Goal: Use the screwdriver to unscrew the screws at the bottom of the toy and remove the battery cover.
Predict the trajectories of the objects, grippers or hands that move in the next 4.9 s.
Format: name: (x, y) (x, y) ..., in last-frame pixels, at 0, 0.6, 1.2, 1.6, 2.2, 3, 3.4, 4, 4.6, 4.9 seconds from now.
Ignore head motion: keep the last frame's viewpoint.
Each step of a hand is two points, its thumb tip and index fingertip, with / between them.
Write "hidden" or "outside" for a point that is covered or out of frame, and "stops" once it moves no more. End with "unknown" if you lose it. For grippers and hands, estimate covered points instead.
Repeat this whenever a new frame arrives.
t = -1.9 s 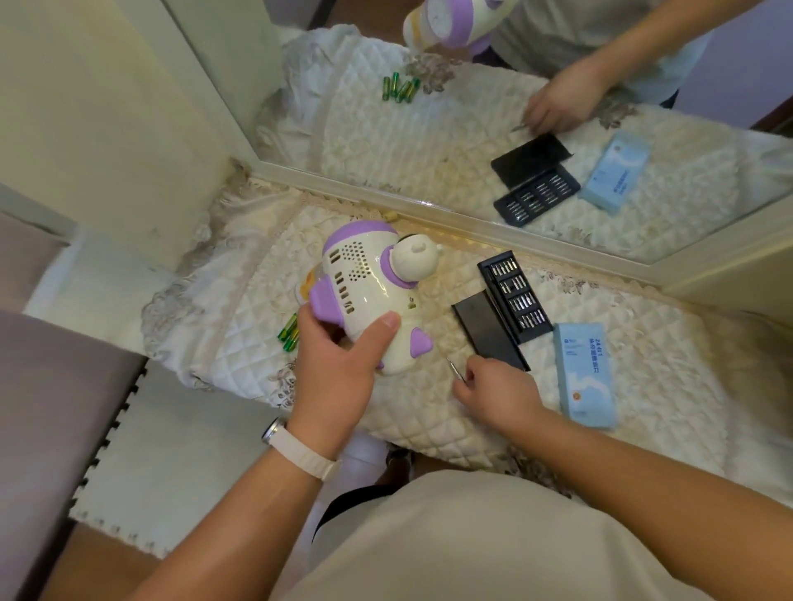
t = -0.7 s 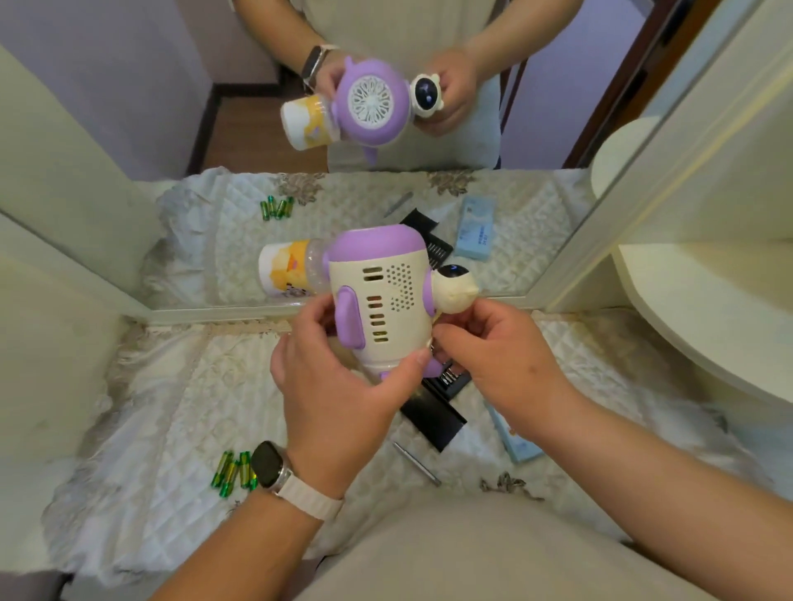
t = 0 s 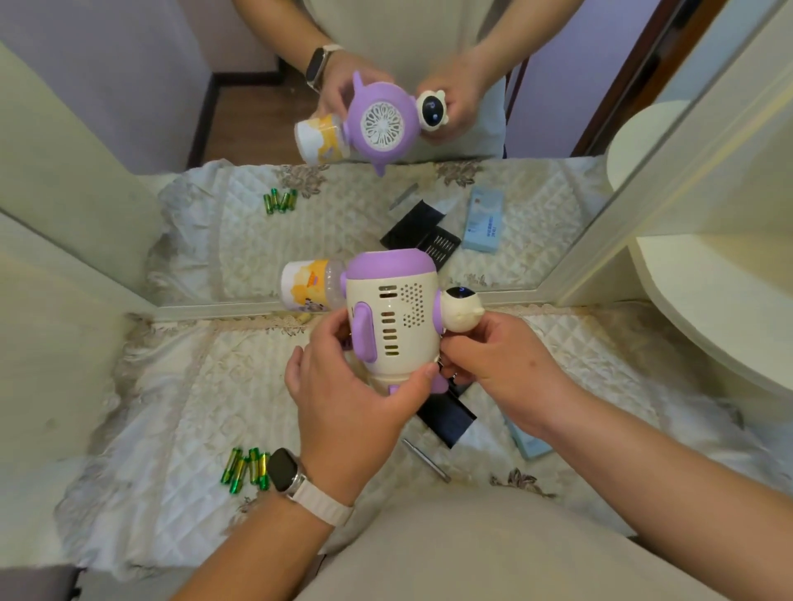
white and purple toy bubble gun: (390, 312) (394, 313) (397, 319) (382, 325) (346, 355) (380, 323) (430, 312) (522, 277) (586, 284) (544, 299)
white battery cover with purple fin: (439, 382) (441, 381) (446, 386) (429, 381) (388, 391) (424, 391) (478, 418) (588, 397) (649, 385) (601, 380)
left hand: (437, 364)/(361, 311) (441, 364)/(368, 310) (446, 366)/(371, 316) (417, 362)/(359, 330) (365, 374)/(332, 359) (388, 366)/(368, 316) (452, 376)/(403, 308) (561, 360)/(455, 276) (630, 367)/(520, 281) (590, 367)/(504, 299)
right hand: (447, 349)/(439, 351) (445, 346)/(439, 348) (451, 355)/(441, 354) (451, 362)/(449, 364) (441, 393)/(441, 399) (434, 360)/(430, 286) (482, 379)/(448, 295) (588, 347)/(562, 246) (670, 340)/(574, 262) (598, 329)/(534, 278)

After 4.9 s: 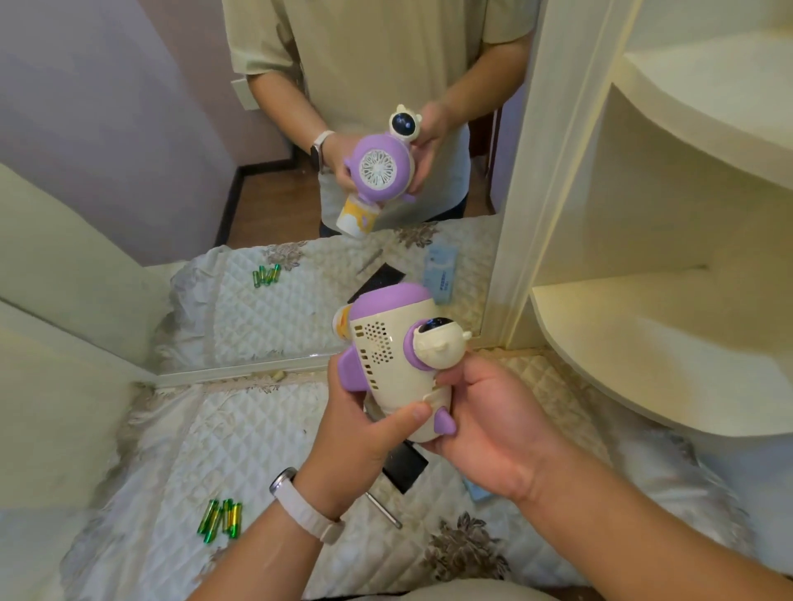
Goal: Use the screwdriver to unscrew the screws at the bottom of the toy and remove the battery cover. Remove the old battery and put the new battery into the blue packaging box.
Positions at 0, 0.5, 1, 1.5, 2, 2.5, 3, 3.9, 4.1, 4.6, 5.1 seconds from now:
white and purple toy bubble gun: (394, 354) (390, 354) (354, 377) (271, 442) (260, 454) (270, 425) (309, 416) (371, 370) (350, 381) (331, 435) (309, 385)
white battery cover with purple fin: (442, 419) (436, 404) (409, 407) (356, 421) (337, 405) (339, 408) hidden hidden hidden hidden hidden
bunch of green and gold batteries: hidden hidden hidden (315, 450) (298, 458) (303, 434) (350, 447) (425, 423) (419, 425) (404, 463) (374, 435)
left hand: (422, 408)/(379, 355) (413, 384)/(384, 357) (388, 399)/(355, 387) (295, 450)/(268, 446) (279, 453)/(258, 460) (283, 426)/(268, 432) (349, 448)/(293, 424) (408, 441)/(335, 365) (403, 435)/(329, 376) (347, 482)/(316, 440) (335, 461)/(284, 376)
right hand: (424, 377)/(390, 337) (425, 373)/(417, 342) (387, 419)/(388, 379) (341, 425)/(341, 416) (326, 402)/(330, 408) (326, 396)/(328, 396) (345, 416)/(324, 432) (397, 398)/(372, 404) (398, 404)/(386, 417) (383, 443)/(376, 452) (353, 405)/(343, 406)

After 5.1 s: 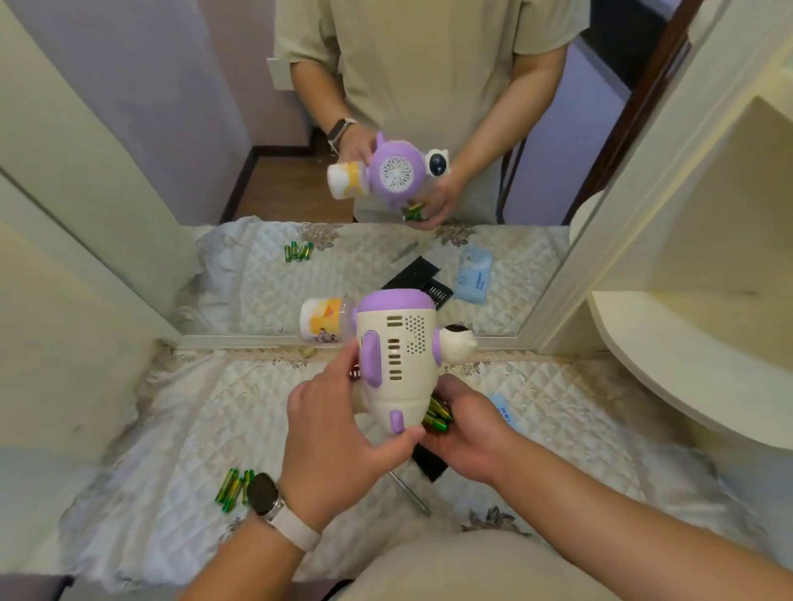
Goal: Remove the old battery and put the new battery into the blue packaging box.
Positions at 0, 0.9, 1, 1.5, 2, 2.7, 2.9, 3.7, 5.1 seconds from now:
white and purple toy bubble gun: (395, 351) (386, 353) (384, 352) (361, 361) (326, 406) stops
bunch of green and gold batteries: (436, 414) (414, 405) (412, 406) (419, 406) (444, 438) (518, 461) (559, 465) (619, 447) (460, 442)
light blue packaging box: (501, 411) (501, 411) (501, 411) (501, 411) (501, 411) (501, 411) (501, 411) (525, 430) (419, 447)
left hand: (423, 427)/(374, 338) (386, 412)/(353, 344) (385, 409)/(351, 341) (389, 414)/(339, 348) (355, 438)/(308, 414) (401, 492)/(377, 478) (471, 480)/(463, 469) (546, 446)/(494, 406) (452, 469)/(393, 378)
right hand: (420, 381)/(403, 382) (397, 369)/(379, 367) (399, 370)/(379, 368) (403, 386)/(392, 393) (430, 417)/(425, 427) (501, 441)/(502, 462) (544, 450)/(543, 468) (608, 439)/(615, 446) (437, 435)/(444, 450)

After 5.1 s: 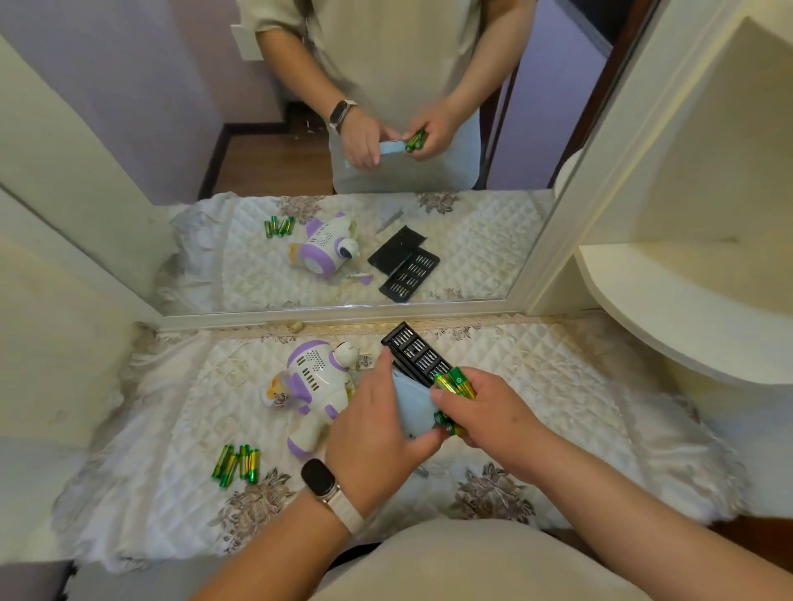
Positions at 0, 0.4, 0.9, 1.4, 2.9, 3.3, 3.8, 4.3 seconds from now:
bunch of green and gold batteries: (454, 397) (447, 397) (461, 390) (466, 374) (448, 384) hidden hidden hidden
left hand: (447, 424)/(384, 339) (430, 424)/(406, 355) (437, 419)/(423, 361) (428, 437)/(426, 380) (444, 429)/(422, 361) (442, 435)/(419, 365) (446, 435)/(423, 368) (451, 425)/(424, 360)
right hand: (431, 391)/(438, 406) (424, 400)/(431, 407) (446, 390)/(453, 391) (449, 352)/(437, 370) (425, 366)/(441, 376) (424, 383)/(427, 384) (433, 396)/(419, 381) (446, 383)/(438, 384)

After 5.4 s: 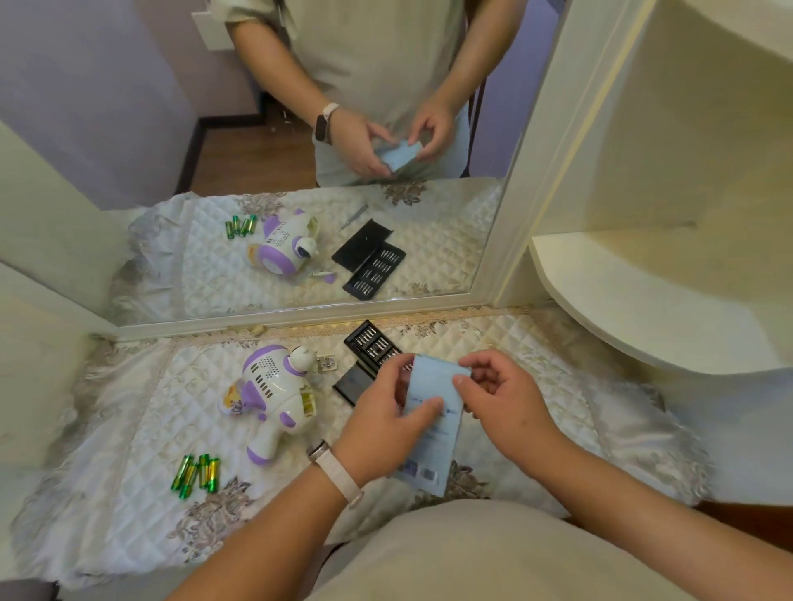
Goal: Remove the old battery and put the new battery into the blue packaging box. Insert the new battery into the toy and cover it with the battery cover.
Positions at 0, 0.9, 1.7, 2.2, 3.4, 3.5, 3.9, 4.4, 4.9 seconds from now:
light blue packaging box: (434, 423) (480, 410) stops
green and gold AA battery: (182, 472) (182, 472) (182, 472) (181, 475) (207, 444) (230, 438) (309, 413) (365, 399) (357, 384)
green and gold AA battery: (190, 481) (190, 481) (190, 481) hidden (249, 441) (274, 430) (341, 414) (378, 398) (378, 381)
left hand: (441, 401)/(422, 364) (475, 428)/(457, 393) (217, 493)/(206, 484) (190, 475)/(178, 484) (212, 447)/(226, 430) (235, 441)/(247, 422) (323, 422)/(318, 409) (361, 415)/(364, 401) (358, 400)/(359, 377)
right hand: (454, 378)/(457, 366) (497, 414)/(490, 395) (320, 478)/(315, 455) (205, 517)/(220, 494) (227, 442)/(231, 441) (249, 432)/(259, 432) (323, 422)/(323, 414) (367, 409)/(365, 400) (366, 389)/(368, 384)

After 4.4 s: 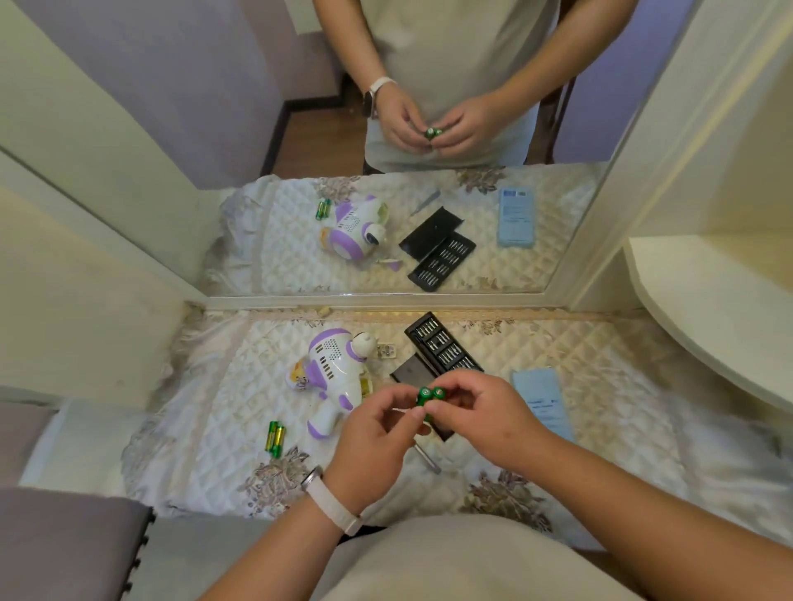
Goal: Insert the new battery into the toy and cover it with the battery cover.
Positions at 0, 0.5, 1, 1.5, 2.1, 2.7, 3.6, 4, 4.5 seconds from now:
white and purple toy bubble gun: (335, 369) (335, 369) (335, 369) (335, 369) (335, 369) (335, 369) (338, 356) (351, 355) (385, 370)
green and gold AA battery: (424, 397) (417, 380) (410, 376) (409, 384) (422, 384) (421, 398) (413, 381) (399, 360) (406, 388)
green and gold AA battery: (437, 397) (438, 380) (434, 364) (450, 368) (435, 384) (431, 398) (425, 382) (414, 359) (422, 378)
left hand: (419, 412)/(423, 399) (417, 397)/(420, 374) (403, 386)/(408, 373) (414, 383)/(416, 370) (431, 393)/(441, 372) (434, 404)/(437, 405) (360, 366)/(329, 362) (354, 371)/(338, 363) (390, 402)/(375, 370)
right hand: (426, 407)/(425, 399) (426, 387)/(429, 383) (433, 371)/(416, 348) (442, 375)/(440, 365) (427, 393)/(417, 389) (417, 404)/(413, 397) (413, 377)/(416, 377) (405, 355)/(407, 352) (414, 384)/(410, 371)

